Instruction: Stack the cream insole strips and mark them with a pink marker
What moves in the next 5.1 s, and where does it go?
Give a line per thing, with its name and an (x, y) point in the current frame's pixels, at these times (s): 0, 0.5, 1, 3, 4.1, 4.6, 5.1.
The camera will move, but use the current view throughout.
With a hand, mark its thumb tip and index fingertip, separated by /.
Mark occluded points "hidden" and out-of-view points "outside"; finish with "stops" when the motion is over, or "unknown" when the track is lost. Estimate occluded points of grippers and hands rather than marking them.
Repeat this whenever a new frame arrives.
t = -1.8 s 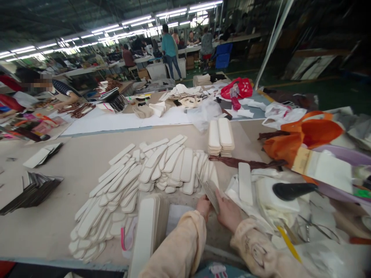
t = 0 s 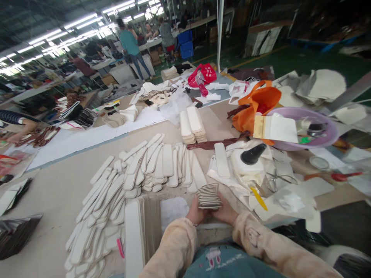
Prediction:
tall stack of cream insole strips: (140, 236) (140, 236) (140, 244) (155, 240) (139, 227) stops
small bundle of cream insole strips: (208, 197) (211, 183) (178, 232) (170, 234) (163, 218) stops
left hand: (215, 208)/(208, 194) (217, 206)/(203, 187) (139, 241)/(122, 228) outside/(148, 262) unknown
right hand: (211, 209)/(207, 194) (209, 205)/(207, 194) (174, 245)/(172, 227) (146, 200)/(150, 201) (181, 166)/(187, 165) unknown

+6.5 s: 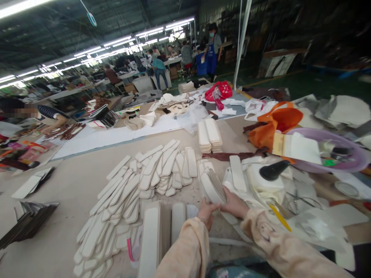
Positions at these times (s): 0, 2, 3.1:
tall stack of cream insole strips: (153, 239) hidden (156, 254)
bundle of cream insole strips: (212, 188) (178, 244) (179, 239)
right hand: (220, 206)/(218, 185) (175, 255)/(171, 239) (182, 237)/(192, 224)

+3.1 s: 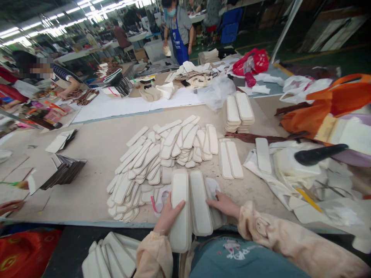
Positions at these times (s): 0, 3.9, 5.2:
tall stack of cream insole strips: (180, 210) hidden (218, 149)
bundle of cream insole strips: (200, 202) hidden (205, 168)
thick bundle of cream insole strips: hidden (207, 144) (235, 168)
left hand: (182, 201)/(175, 191) (201, 145)/(197, 140) (223, 167)/(224, 162)

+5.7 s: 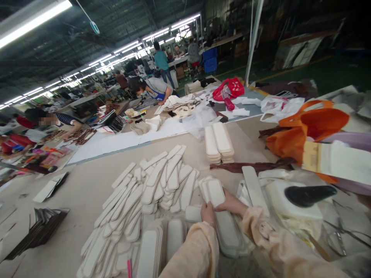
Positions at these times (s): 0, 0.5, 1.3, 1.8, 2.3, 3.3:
tall stack of cream insole strips: (151, 253) (151, 253) (151, 253) (151, 253) (151, 253) outside
thick bundle of cream insole strips: (223, 215) (208, 194) (208, 174) (217, 189) (216, 176) outside
left hand: (208, 202)/(213, 202) (207, 194)/(211, 195) (216, 191)/(212, 179) (228, 204)/(218, 187) (228, 191)/(215, 176) (146, 276)/(149, 255)
right hand: (217, 208)/(217, 189) (216, 199)/(209, 180) (216, 195)/(215, 176) (220, 204)/(220, 181) (217, 191)/(217, 176) outside/(168, 275)

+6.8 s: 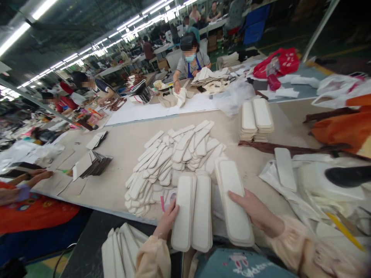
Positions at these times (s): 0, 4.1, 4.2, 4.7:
thick bundle of cream insole strips: (235, 201) (246, 159) (257, 160) (257, 184)
left hand: (178, 204)/(178, 198) (140, 234)/(145, 230) (142, 233)/(145, 224) (191, 225)/(177, 203)
right hand: (228, 192)/(225, 190) (247, 167)/(246, 163) (251, 169)/(251, 164) (256, 185)/(256, 181)

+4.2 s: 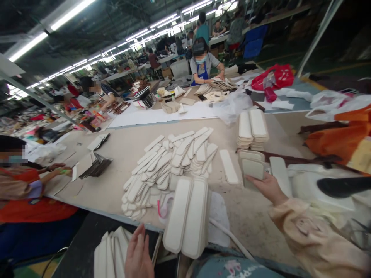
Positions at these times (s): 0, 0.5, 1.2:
thick bundle of cream insole strips: (252, 168) (252, 191) (203, 219)
left hand: (137, 235)/(141, 227) (186, 230)/(173, 208) (187, 227)/(176, 209)
right hand: (247, 176)/(247, 172) (251, 193)/(251, 189) (204, 207)/(201, 211)

